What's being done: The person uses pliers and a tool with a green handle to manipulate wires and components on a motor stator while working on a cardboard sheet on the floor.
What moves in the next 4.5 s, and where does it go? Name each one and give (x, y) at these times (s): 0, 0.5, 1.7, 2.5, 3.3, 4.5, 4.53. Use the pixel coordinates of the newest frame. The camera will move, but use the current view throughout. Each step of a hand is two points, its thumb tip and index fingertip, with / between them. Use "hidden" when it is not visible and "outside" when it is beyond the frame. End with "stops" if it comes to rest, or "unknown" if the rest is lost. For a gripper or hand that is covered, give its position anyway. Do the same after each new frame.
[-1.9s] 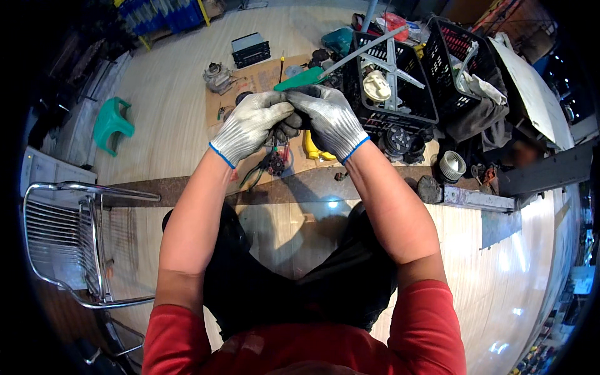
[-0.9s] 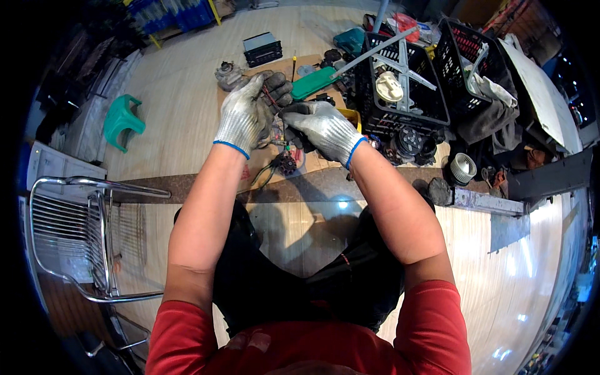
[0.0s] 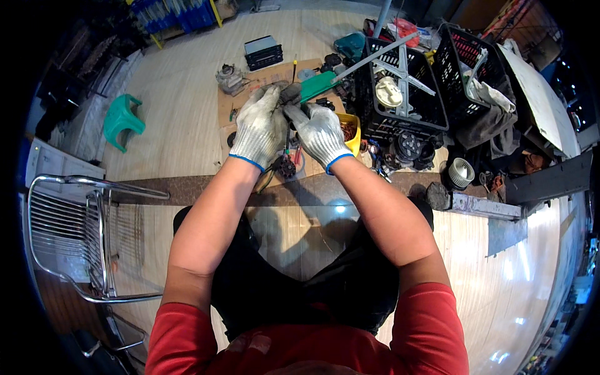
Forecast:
thin copper wire bundle: (280, 99) (266, 94) (296, 115) (276, 96) (277, 99) (283, 94) (284, 94)
right hand: (286, 109)/(295, 114) (286, 118)/(286, 119) (309, 106)/(306, 107) (285, 116)/(286, 111) (292, 127)/(297, 129) (291, 113)/(293, 109) (291, 114)/(293, 110)

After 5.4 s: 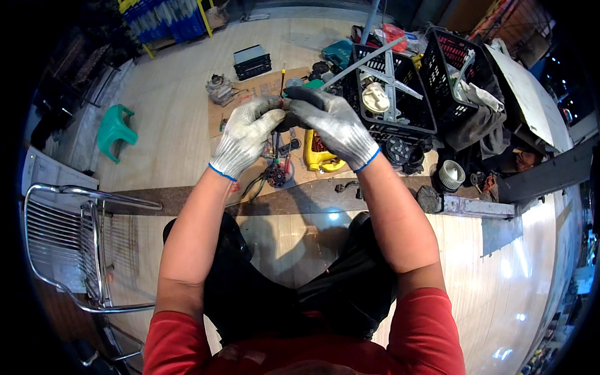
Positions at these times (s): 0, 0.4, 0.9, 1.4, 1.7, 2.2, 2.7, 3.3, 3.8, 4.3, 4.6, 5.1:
thin copper wire bundle: (284, 105) (273, 105) (260, 105) (252, 107) (269, 108) (284, 132) (272, 106) (255, 113) (270, 97) (275, 103) (284, 115) (290, 123)
left hand: (281, 113)/(282, 105) (286, 120)/(288, 115) (252, 90)/(260, 85) (239, 88)/(255, 83) (262, 109)/(276, 110) (279, 136)/(277, 135) (269, 106)/(278, 103) (244, 91)/(255, 84) (271, 105)/(279, 96) (274, 105)/(283, 102) (283, 120)/(292, 118) (286, 126)/(284, 123)
right hand: (294, 106)/(289, 96) (294, 104)/(282, 103) (289, 105)/(285, 109) (283, 137)/(280, 141) (288, 132)/(291, 131) (296, 115)/(301, 120) (280, 125)/(281, 128) (268, 138)/(271, 136) (292, 108)/(295, 90) (305, 113)/(305, 120) (309, 103)/(303, 101) (300, 105)/(299, 93)

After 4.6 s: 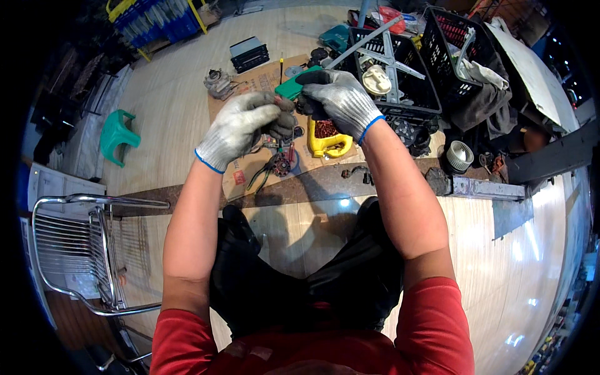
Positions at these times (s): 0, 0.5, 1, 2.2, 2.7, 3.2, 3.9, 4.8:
thin copper wire bundle: (278, 101) (286, 110) (261, 88) (237, 96) (282, 119) (284, 117) (263, 94) (261, 92)
left hand: (277, 107)/(287, 104) (282, 113)/(281, 111) (252, 85)/(262, 74) (224, 78)/(237, 75) (278, 121)/(282, 126) (280, 123)/(276, 122) (253, 87)/(267, 79) (256, 88)/(268, 80)
right hand: (304, 88)/(298, 86) (294, 90)/(293, 79) (274, 108)/(271, 98) (281, 115)/(288, 113) (298, 127)/(301, 124) (292, 111)/(296, 104) (282, 116)/(285, 109) (265, 105)/(276, 95)

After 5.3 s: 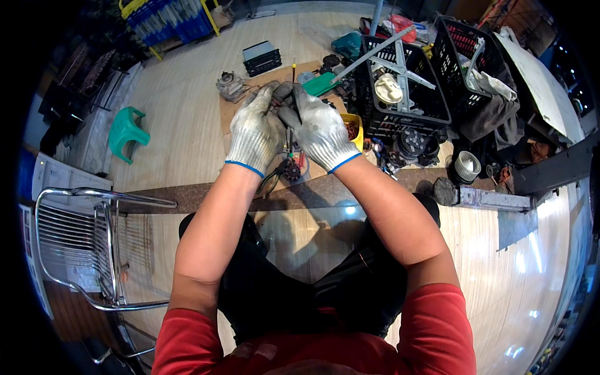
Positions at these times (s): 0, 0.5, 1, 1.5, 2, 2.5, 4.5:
thin copper wire bundle: (277, 101) (267, 97) (255, 98) (290, 123) (297, 111) (289, 94) (292, 127)
left hand: (266, 89)/(279, 82) (255, 84)/(266, 80) (237, 76)/(249, 73) (290, 119)/(291, 125) (291, 111)/(289, 110) (287, 93)/(293, 96) (287, 126)/(289, 131)
right hand: (282, 110)/(294, 102) (294, 120)/(288, 97) (286, 119)/(285, 119) (315, 110)/(310, 105) (309, 105)/(305, 103) (297, 110)/(299, 110) (307, 111)/(316, 113)

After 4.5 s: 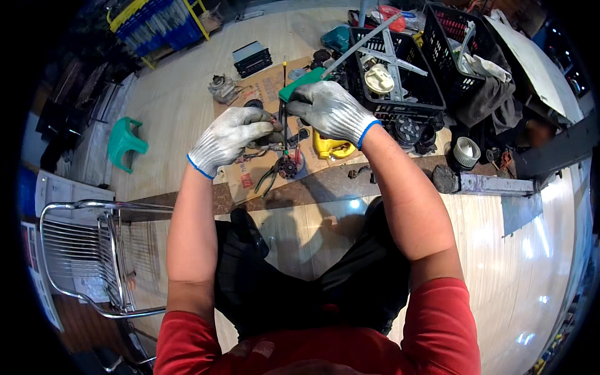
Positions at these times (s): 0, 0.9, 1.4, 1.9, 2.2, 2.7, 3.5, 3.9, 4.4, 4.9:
thin copper wire bundle: (276, 124) (257, 96) (241, 103) (266, 119) (279, 126) (267, 98) (253, 107) (249, 107) (239, 107) hidden
left hand: (269, 124)/(274, 128) (245, 90)/(257, 81) (224, 82)/(237, 77) (261, 119)/(270, 121) (273, 132)/(273, 132) (261, 101)/(271, 99) (238, 86)/(249, 82) (235, 85)/(245, 80) (221, 85)/(231, 80) (213, 85)/(229, 75)
right hand: (289, 107)/(299, 107) (271, 117)/(273, 111) (273, 125)/(275, 129) (289, 117)/(295, 117) (290, 115)/(287, 113) (275, 116)/(277, 114) (282, 99)/(272, 107) (330, 70)/(322, 82) (288, 116)/(286, 127) (284, 155)/(285, 146)

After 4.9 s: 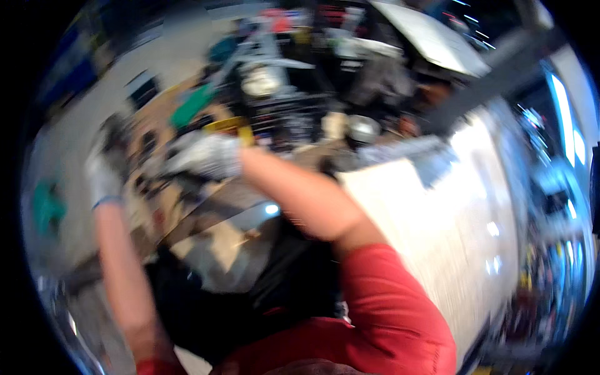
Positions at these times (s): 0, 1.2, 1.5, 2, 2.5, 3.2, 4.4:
thin copper wire bundle: hidden (114, 150) (117, 146) (136, 144) (158, 151) (139, 133) (163, 151)
left hand: (104, 129)/(116, 115) (96, 134)/(107, 125) (100, 132)/(111, 121) (131, 149)/(141, 148) (154, 159)/(156, 158) (125, 128)/(138, 116) (159, 157)/(161, 161)
right hand: (175, 181)/(174, 173) (153, 180)/(152, 173) (148, 171)/(149, 179) (164, 147)/(172, 154) (159, 140)/(164, 141) (154, 148)/(156, 149) (170, 136)/(174, 131)

